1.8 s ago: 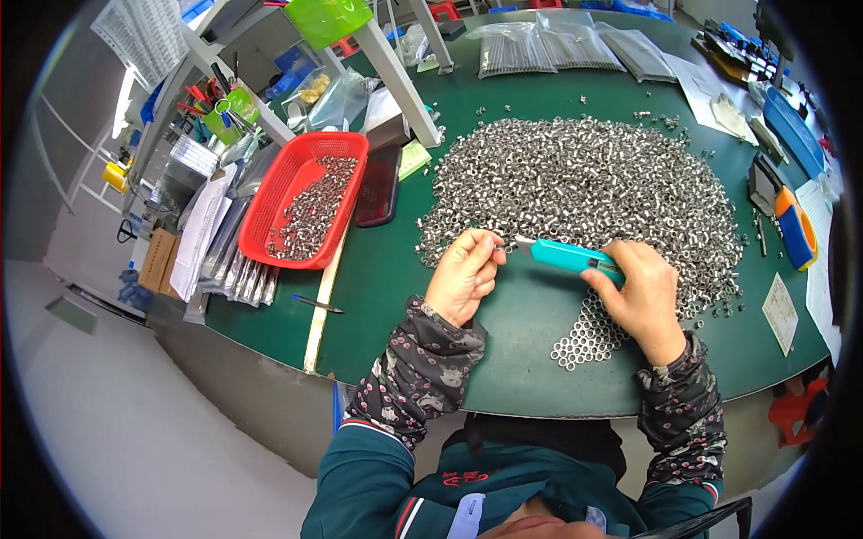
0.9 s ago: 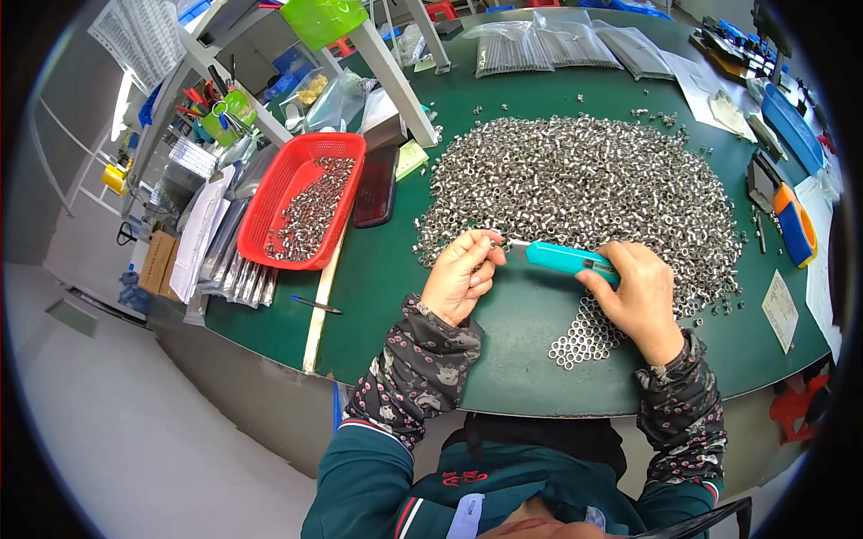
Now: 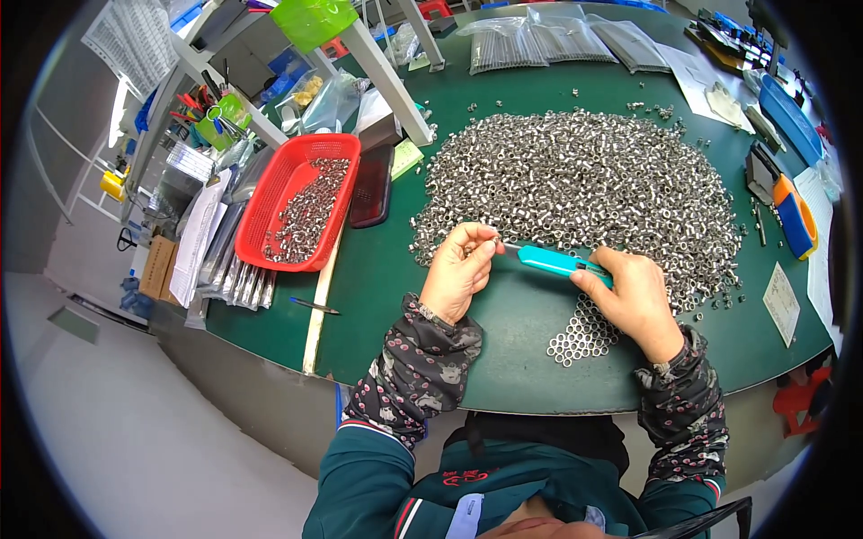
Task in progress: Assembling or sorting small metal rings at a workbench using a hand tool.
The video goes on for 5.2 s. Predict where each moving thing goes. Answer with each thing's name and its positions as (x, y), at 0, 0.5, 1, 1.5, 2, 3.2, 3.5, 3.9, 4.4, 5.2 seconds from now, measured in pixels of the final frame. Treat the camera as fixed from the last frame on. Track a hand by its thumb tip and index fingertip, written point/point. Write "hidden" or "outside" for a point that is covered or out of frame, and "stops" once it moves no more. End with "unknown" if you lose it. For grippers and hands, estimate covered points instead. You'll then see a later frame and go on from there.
teal utility knife: (560, 264) (556, 268) (566, 249) (555, 266) (554, 266) (561, 249) (556, 263) (556, 265) (561, 258) (569, 242)

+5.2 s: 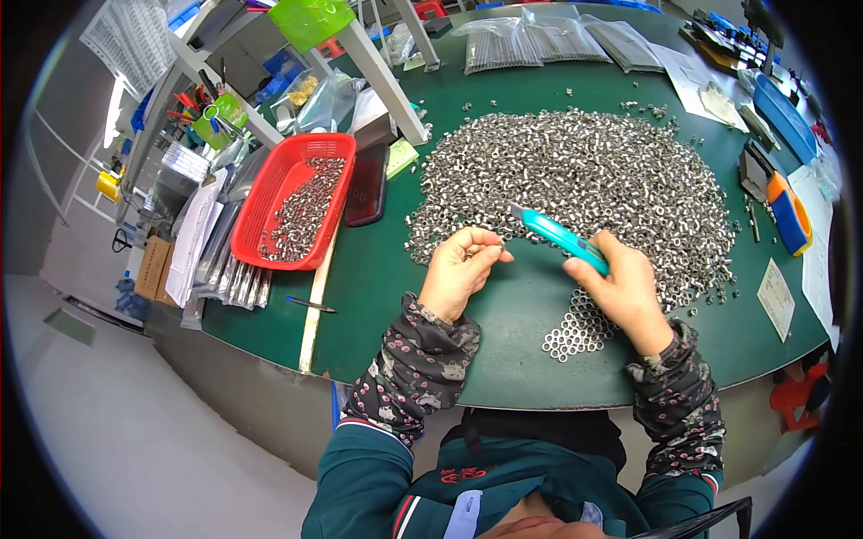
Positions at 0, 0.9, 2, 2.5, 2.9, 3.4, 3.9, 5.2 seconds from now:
teal utility knife: (562, 239) (561, 251) (550, 260) (554, 250) (550, 260) (552, 243) hidden (560, 239)
small metal ring: (503, 245) (487, 230) (493, 239) (488, 234) (489, 236) (487, 236) (480, 231) (474, 233)
left hand: (496, 249)/(499, 242) (481, 235)/(481, 228) (489, 241)/(489, 236) (482, 236)/(484, 232) (482, 237)/(484, 231) (481, 238)/(482, 232) (474, 232)/(480, 222) (469, 234)/(477, 248)

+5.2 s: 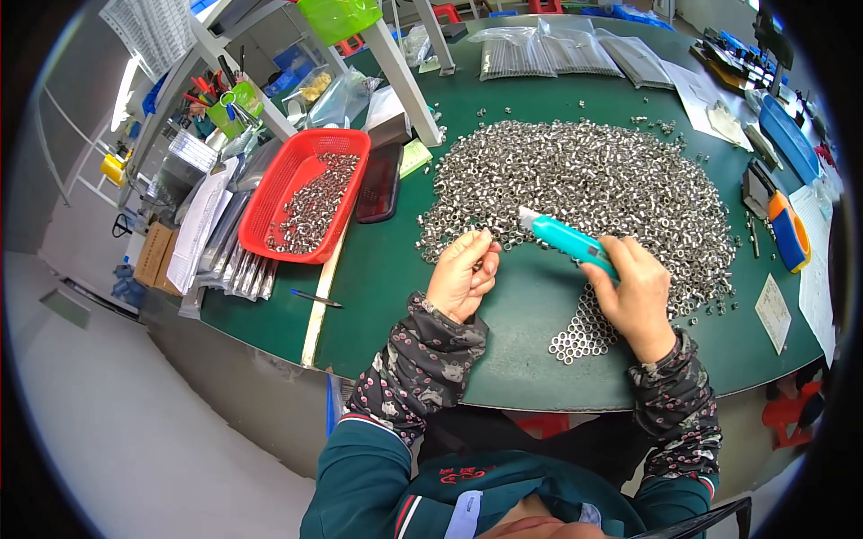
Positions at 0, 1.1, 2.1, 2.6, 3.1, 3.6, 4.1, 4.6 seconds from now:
teal utility knife: (572, 243) (583, 232) (560, 262) (557, 265) (556, 263) (558, 264) (558, 268) (562, 270)
small metal ring: hidden (544, 307) (499, 231) (500, 238) (500, 239) (501, 239) (504, 258) (513, 274)
left hand: (483, 233)/(491, 248) (545, 316)/(540, 296) (486, 230)/(499, 233) (490, 233)/(499, 236) (488, 231)/(498, 240) (493, 234)/(499, 247) (500, 249)/(493, 265) (508, 266)/(503, 276)
right hand: (587, 269)/(599, 251) (596, 254)/(609, 237) (577, 279)/(588, 260) (573, 283)/(583, 267) (575, 282)/(585, 260) (577, 282)/(588, 261) (583, 281)/(589, 253) (593, 276)/(593, 250)

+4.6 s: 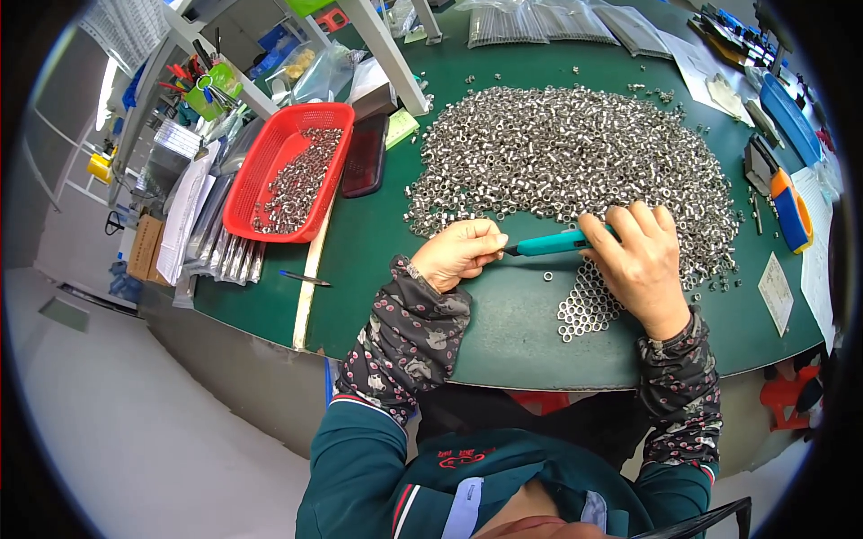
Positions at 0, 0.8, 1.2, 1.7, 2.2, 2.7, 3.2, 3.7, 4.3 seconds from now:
teal utility knife: (558, 243) (567, 228) (555, 234) (553, 238) (554, 234) (556, 231) (561, 234) (557, 237) (564, 225)
small metal ring: (506, 247) (498, 215) (490, 203) (493, 210) (492, 213) (493, 213) (488, 206) (498, 215) (490, 204)
left hand: (501, 238)/(495, 249) (491, 217)/(497, 222) (480, 205)/(488, 202) (484, 209)/(490, 204) (482, 209)/(491, 209) (483, 208)/(492, 212) (477, 205)/(489, 210) (484, 207)/(494, 216) (479, 205)/(493, 203)
right hand: (591, 250)/(591, 222) (599, 242)/(599, 213) (573, 252)/(581, 235) (571, 257)/(579, 238) (572, 251)/(584, 229) (578, 249)/(589, 222) (587, 253)/(596, 228) (578, 257)/(589, 234) (583, 246)/(598, 227)

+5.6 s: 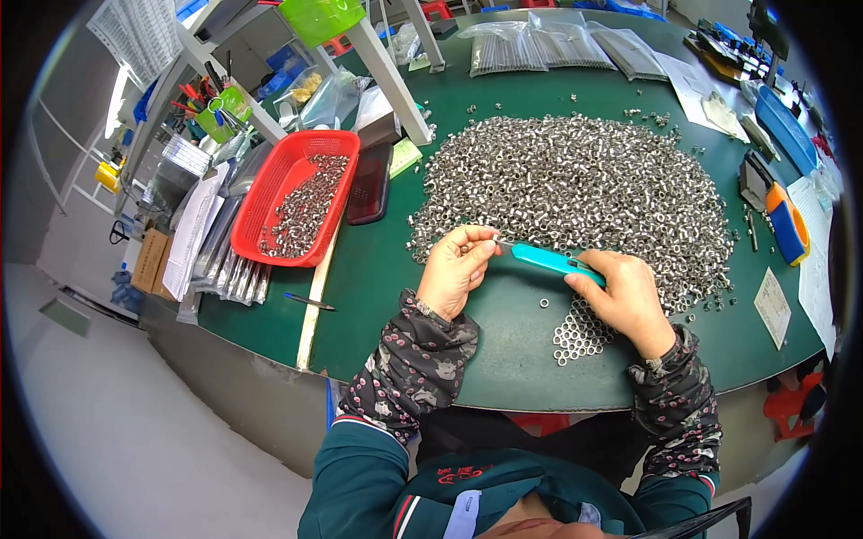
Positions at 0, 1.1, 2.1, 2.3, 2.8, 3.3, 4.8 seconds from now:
teal utility knife: (554, 263) (552, 262) (559, 254) (556, 254) (555, 256) (555, 256) (569, 233)
left hand: (490, 242)/(493, 235) (482, 238)/(485, 233) (479, 235)/(487, 237) (478, 237)/(487, 235) (480, 235)/(490, 230) (475, 233)/(485, 230) (516, 270)/(520, 273)
right hand: (571, 279)/(584, 270) (570, 277)/(585, 267) (575, 273)/(590, 259) (574, 276)/(588, 261) (573, 277)/(587, 261) (572, 277)/(586, 262) (583, 254)/(599, 237)

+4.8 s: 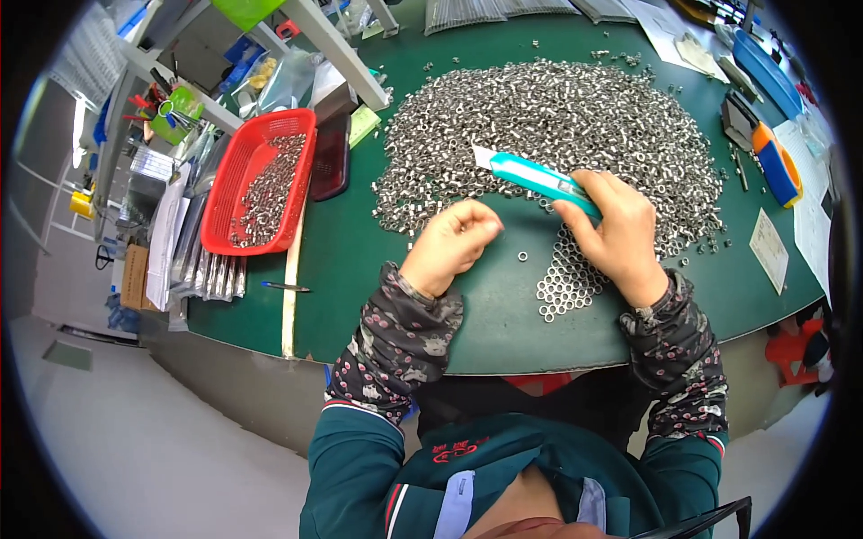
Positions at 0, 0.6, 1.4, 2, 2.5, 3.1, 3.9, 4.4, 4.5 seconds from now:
teal utility knife: (542, 181) (537, 193) (526, 217) (524, 213) (525, 214) (523, 215) (530, 222) stops
small metal ring: (522, 256) (460, 196) (457, 195) (456, 195) (458, 194) (456, 194) (472, 225) (482, 238) (484, 238)
left hand: (490, 226)/(496, 228) (461, 200)/(467, 197) (449, 193)/(458, 191) (450, 191)/(460, 196) (452, 191)/(461, 198) (449, 190)/(460, 200) (470, 215)/(463, 235) (484, 227)/(479, 248) (488, 229)/(480, 251)
right hand: (560, 202)/(575, 183) (560, 216)/(574, 197) (546, 233)/(556, 215) (547, 231)/(558, 209) (550, 233)/(560, 208) (550, 234)/(560, 208) (564, 229)/(565, 201) (578, 220)/(568, 199) (580, 221)/(568, 200)

